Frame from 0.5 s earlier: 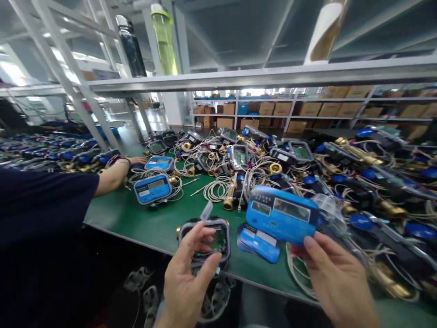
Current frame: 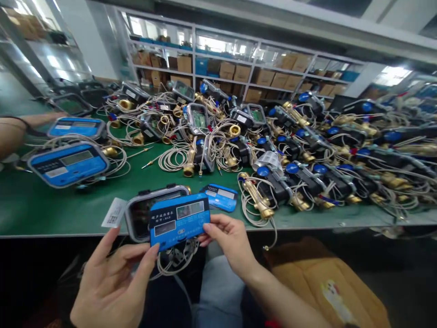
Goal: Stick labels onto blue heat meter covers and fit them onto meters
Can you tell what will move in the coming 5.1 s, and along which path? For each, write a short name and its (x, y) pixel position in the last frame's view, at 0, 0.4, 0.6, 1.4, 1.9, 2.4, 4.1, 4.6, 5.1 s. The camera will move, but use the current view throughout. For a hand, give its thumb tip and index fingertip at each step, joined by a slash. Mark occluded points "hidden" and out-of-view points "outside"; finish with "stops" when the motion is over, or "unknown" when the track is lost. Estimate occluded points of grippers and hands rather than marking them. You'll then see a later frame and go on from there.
blue meter cover: (180, 220) (196, 216) (219, 203) (200, 216) (200, 215) (199, 215) (161, 207) (158, 212) (158, 217)
small silver QR label: (114, 213) (158, 213) (176, 213) (184, 220) (186, 221) (185, 220) (142, 215) (138, 218) (142, 229)
right hand: (203, 223)/(201, 218) (218, 215)/(222, 214) (238, 204)/(241, 204) (227, 208)/(228, 209) (227, 207)/(228, 208) (225, 207)/(227, 208) (190, 208)/(197, 206) (188, 212)/(191, 218) (187, 213)/(192, 218)

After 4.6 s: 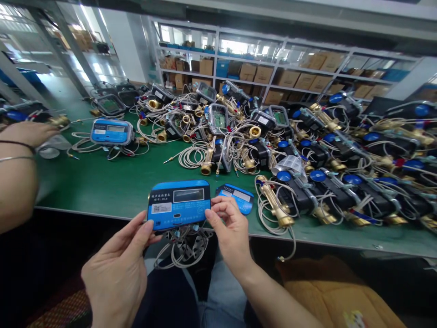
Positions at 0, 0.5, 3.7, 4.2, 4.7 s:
small silver QR label: (162, 209) (164, 219) (165, 206) (165, 205) hidden
heat meter with cables: (179, 214) (178, 205) (179, 200) stops
left hand: (155, 217)/(144, 214) (157, 226)/(152, 229) unknown
right hand: (207, 209)/(209, 216) (205, 210)/(209, 216) (206, 200)/(206, 209) (201, 197)/(206, 193) (193, 200)/(200, 186)

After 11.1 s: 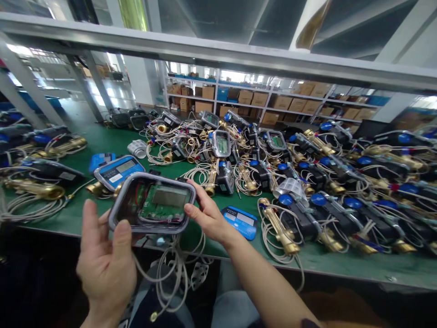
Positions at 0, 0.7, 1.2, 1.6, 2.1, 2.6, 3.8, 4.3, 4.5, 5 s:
heat meter with cables: (154, 204) (182, 214) (181, 212) (179, 213) (175, 215) (181, 213) stops
left hand: (130, 221)/(90, 205) (187, 204)/(158, 183) (159, 200)/(159, 190) (159, 200)/(161, 191) (157, 199)/(160, 191) (166, 197)/(155, 183) (174, 222)/(147, 197) (147, 216)/(145, 202) unknown
right hand: (184, 206)/(183, 179) (199, 206)/(196, 190) (192, 207)/(199, 186) (177, 201)/(191, 186) (156, 196)/(163, 176) (209, 202)/(212, 186) (195, 202)/(196, 187) (205, 208)/(206, 196) (193, 215)/(196, 199) (229, 237)/(230, 214)

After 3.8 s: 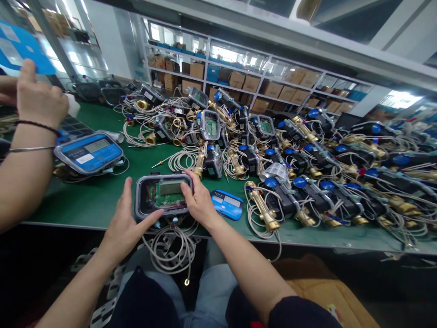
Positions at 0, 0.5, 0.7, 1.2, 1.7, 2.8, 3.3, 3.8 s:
blue meter cover: (227, 204) (227, 204) (227, 204) (227, 204) (225, 203) (202, 258) (185, 266) (191, 249)
left hand: (158, 204)/(126, 178) (126, 198)/(123, 184) unknown
right hand: (182, 183)/(183, 169) (192, 189)/(194, 178) (179, 197)/(183, 181) (216, 217)/(218, 196) (224, 211)/(217, 205) (203, 269)/(174, 230) (209, 274)/(161, 243) (206, 252)/(166, 226)

